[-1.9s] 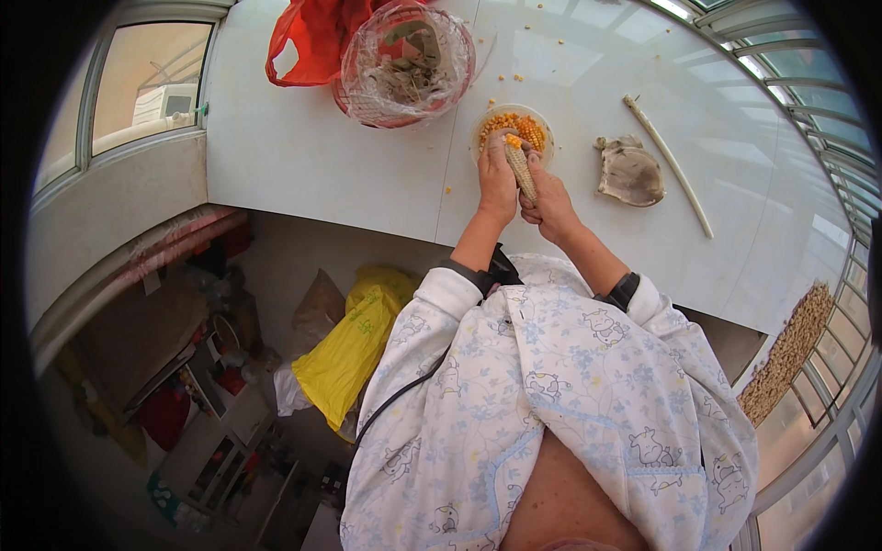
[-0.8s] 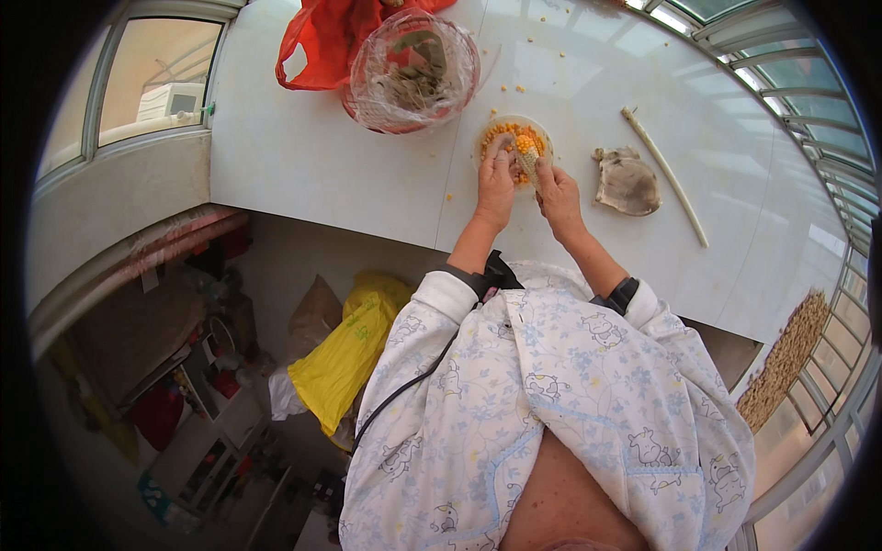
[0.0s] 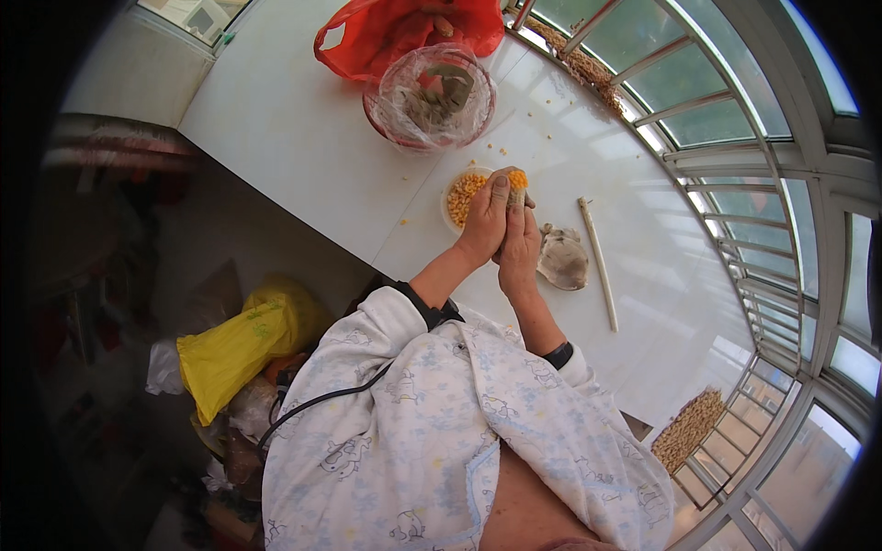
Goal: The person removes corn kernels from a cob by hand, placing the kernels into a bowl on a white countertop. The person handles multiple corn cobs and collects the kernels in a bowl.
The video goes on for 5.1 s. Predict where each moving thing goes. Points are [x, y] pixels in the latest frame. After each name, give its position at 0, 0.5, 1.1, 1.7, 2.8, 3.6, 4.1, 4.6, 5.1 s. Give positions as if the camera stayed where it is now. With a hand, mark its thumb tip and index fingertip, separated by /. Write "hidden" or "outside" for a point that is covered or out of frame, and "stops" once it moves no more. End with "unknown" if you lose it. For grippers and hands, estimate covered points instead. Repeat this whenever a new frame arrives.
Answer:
left hand: [503, 176]/[521, 179] [497, 166]/[523, 172] [491, 167]/[521, 165] [502, 173]/[522, 164] [508, 177]/[523, 166] [499, 178]/[512, 165] [488, 170]/[507, 162] [495, 172]/[508, 166] [481, 171]/[498, 159]
right hand: [519, 204]/[500, 211] [515, 204]/[499, 204] [518, 205]/[501, 205] [520, 205]/[501, 210] [518, 209]/[507, 217] [510, 207]/[504, 212] [503, 211]/[499, 212] stops

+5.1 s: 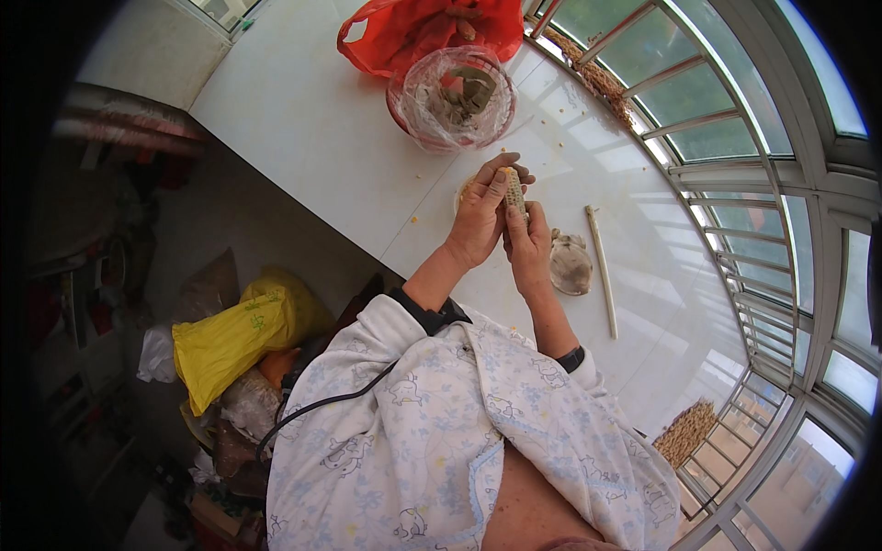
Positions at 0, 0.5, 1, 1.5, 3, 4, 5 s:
left hand: [500, 171]/[516, 161] [486, 173]/[503, 175] [485, 176]/[502, 175] [482, 178]/[500, 181] [494, 192]/[503, 195] [492, 202]/[501, 200] [475, 195]/[492, 201]
right hand: [512, 209]/[510, 214] [501, 210]/[507, 213] [540, 203]/[538, 198] [538, 197]/[537, 196] [537, 195]/[535, 203] stops

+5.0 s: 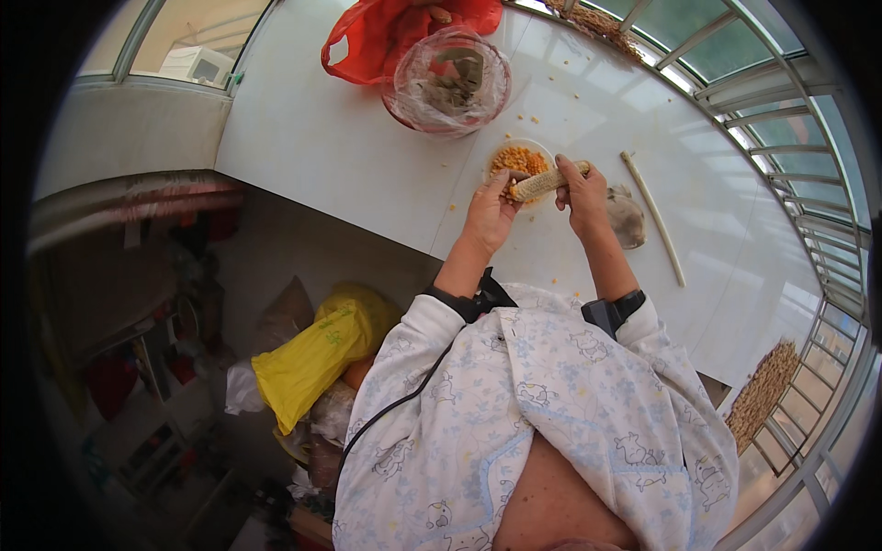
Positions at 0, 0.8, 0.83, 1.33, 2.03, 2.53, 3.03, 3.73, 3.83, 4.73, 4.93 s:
mostly shelled corn cob: [547, 180] [580, 181] [580, 182] [575, 216] [555, 212] [554, 206] [556, 205] [565, 210] stops
handful of corn kernels: hidden [505, 182] [505, 183] [516, 186] [522, 171] [515, 172] [517, 175] [520, 181] stops
left hand: [501, 170]/[519, 171] [456, 165]/[511, 159] [455, 165]/[511, 159] [452, 161]/[521, 157] [465, 148]/[529, 146] [500, 156]/[522, 149] [506, 156]/[523, 154] [504, 158]/[533, 160] [503, 159]/[534, 161] [517, 166]/[535, 158] [515, 163]/[532, 156]
right hand: [560, 157]/[563, 168] [600, 164]/[596, 172] [600, 165]/[595, 173] [579, 179]/[572, 180] [538, 184]/[537, 171] [538, 177]/[533, 168] [536, 171]/[532, 162] [550, 173]/[545, 167] [551, 175]/[547, 168] stops

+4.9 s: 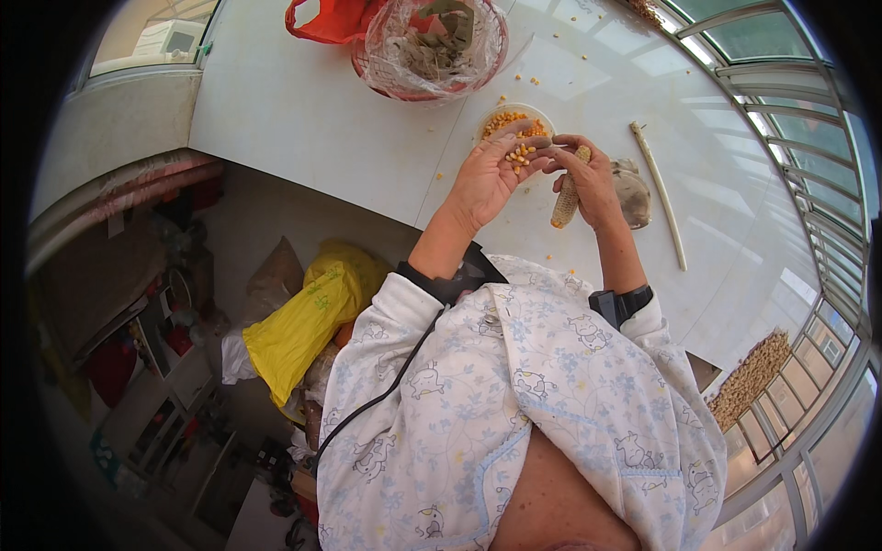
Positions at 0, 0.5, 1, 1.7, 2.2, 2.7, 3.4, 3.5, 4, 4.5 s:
mostly shelled corn cob: [569, 190] [569, 190] [569, 190] [587, 186] [615, 152] [648, 101] [566, 136] [538, 147] [532, 161] [529, 168]
handful of corn kernels: [521, 154] [518, 155] [519, 156] [536, 147] [278, 227] [265, 369] hidden hidden hidden hidden
left hand: [510, 134]/[530, 125] [507, 134]/[529, 129] [515, 142]/[531, 131] [531, 129]/[544, 126] [268, 230]/[272, 223] [259, 379]/[259, 375] [271, 263]/[276, 248] [364, 208]/[370, 185] [507, 168]/[515, 150] [513, 143]/[528, 150]
right hand: [556, 150]/[552, 141] [557, 151]/[553, 142] [557, 151]/[552, 143] [571, 142]/[571, 131] [598, 110]/[598, 101] [636, 84]/[635, 75] [586, 92]/[568, 93] [569, 104]/[549, 106] [553, 145]/[553, 150] [529, 179]/[541, 171]

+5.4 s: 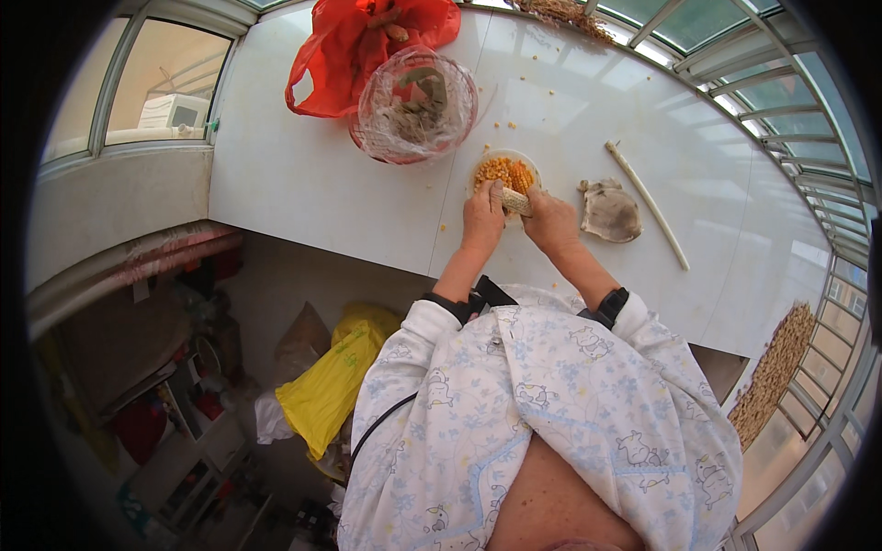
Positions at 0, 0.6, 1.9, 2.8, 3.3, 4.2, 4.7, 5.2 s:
mostly shelled corn cob: [517, 202] [516, 195] [514, 200] [511, 205] [515, 204] [547, 150] [386, 8] [389, 9]
left hand: [499, 182]/[500, 192] [488, 176]/[510, 183] [494, 179]/[507, 178] [482, 179]/[503, 180] [487, 180]/[507, 188] [496, 173]/[509, 171] [472, 179]/[486, 178] [476, 197]/[487, 195]
right hand: [527, 210]/[531, 203] [522, 207]/[529, 195] [504, 211]/[509, 203] [521, 220]/[514, 206] [528, 219]/[527, 205] [541, 162]/[542, 167] outside [596, 141]/[598, 129]

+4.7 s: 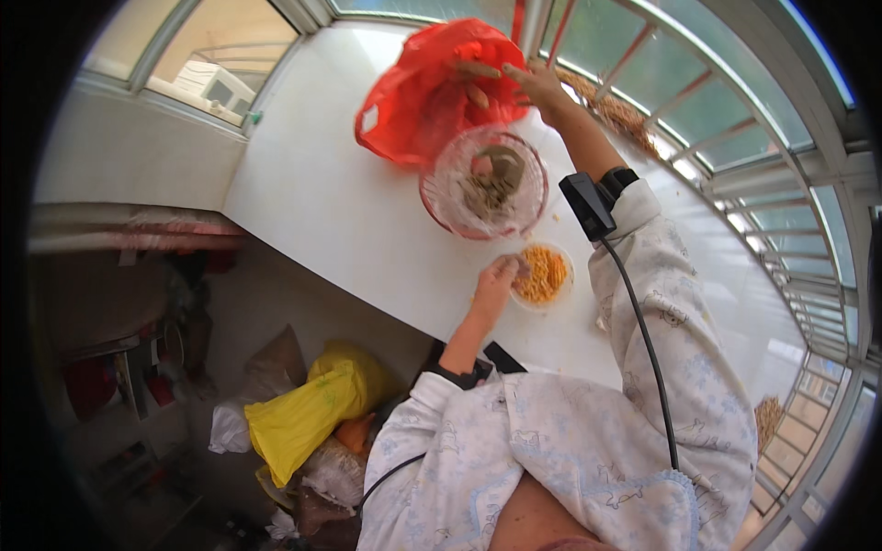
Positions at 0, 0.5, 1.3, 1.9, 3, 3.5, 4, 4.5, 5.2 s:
short corn cob full of kernels: [555, 269] [555, 269] [555, 269] [547, 262] [552, 277] [549, 279] [546, 280] stops
long pale stick: [659, 310] [659, 310] [659, 310] [659, 310] [659, 310] [659, 310] [656, 309] [652, 302] [590, 348]
left hand: [513, 262]/[524, 263] [510, 277]/[518, 277] [498, 298]/[505, 299] [493, 300]/[499, 301] [544, 282]/[540, 258] [551, 279]/[543, 259] [532, 266]/[541, 254] [527, 265]/[538, 260] [531, 267]/[545, 279]
right hand: [506, 66]/[510, 71] [620, 243]/[623, 232] [583, 283]/[589, 267] [551, 274]/[534, 241] [543, 286]/[571, 238] [551, 289]/[560, 254] [629, 275]/[641, 258] [640, 266]/[644, 252] [566, 293]/[557, 310]

